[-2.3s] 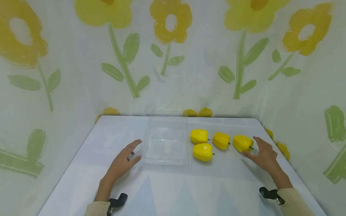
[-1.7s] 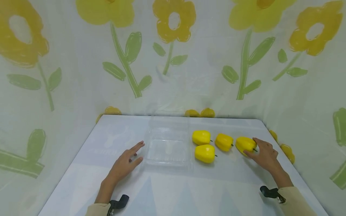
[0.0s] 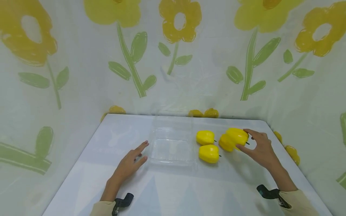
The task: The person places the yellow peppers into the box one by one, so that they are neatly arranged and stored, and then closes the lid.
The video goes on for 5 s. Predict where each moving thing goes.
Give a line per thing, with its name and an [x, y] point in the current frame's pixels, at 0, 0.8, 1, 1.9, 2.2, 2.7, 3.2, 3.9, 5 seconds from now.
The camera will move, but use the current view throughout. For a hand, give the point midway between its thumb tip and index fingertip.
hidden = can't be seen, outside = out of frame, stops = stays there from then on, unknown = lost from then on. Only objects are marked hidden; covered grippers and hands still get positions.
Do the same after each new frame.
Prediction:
yellow bell pepper: [237, 137] [213, 136] [207, 137] [188, 137] [183, 137] [178, 137] [173, 137] [168, 137] [163, 139]
right hand: [240, 139] [215, 137] [210, 138] [191, 137] [186, 137] [180, 137] [175, 136] [170, 137] [164, 139]

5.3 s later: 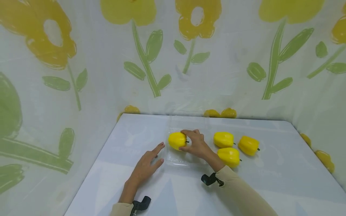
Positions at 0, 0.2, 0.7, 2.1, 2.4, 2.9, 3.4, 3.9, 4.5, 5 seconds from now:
right hand: [179, 141] [178, 141] [178, 142] [194, 140] [198, 141] [206, 143] [214, 147] [220, 151] [225, 153] [229, 155]

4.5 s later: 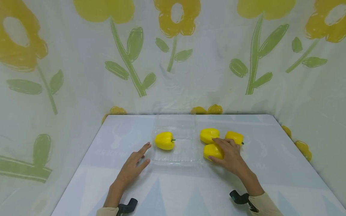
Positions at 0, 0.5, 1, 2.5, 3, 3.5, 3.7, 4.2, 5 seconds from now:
yellow bell pepper: [213, 152] [215, 152] [215, 153] [214, 148] [213, 146] [211, 145] [211, 145] [209, 142] [206, 141]
right hand: [210, 149] [214, 151] [214, 152] [215, 147] [214, 145] [213, 144] [212, 143] [211, 142] [209, 140]

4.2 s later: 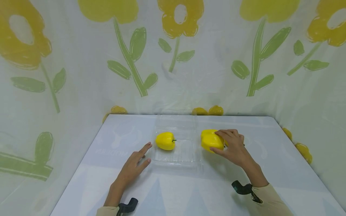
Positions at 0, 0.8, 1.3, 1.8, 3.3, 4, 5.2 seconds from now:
yellow bell pepper: [212, 142] [209, 141] [206, 140] [204, 139] [195, 137] [191, 136] [186, 139]
right hand: [213, 142] [210, 141] [206, 140] [204, 139] [195, 136] [191, 136] [185, 138]

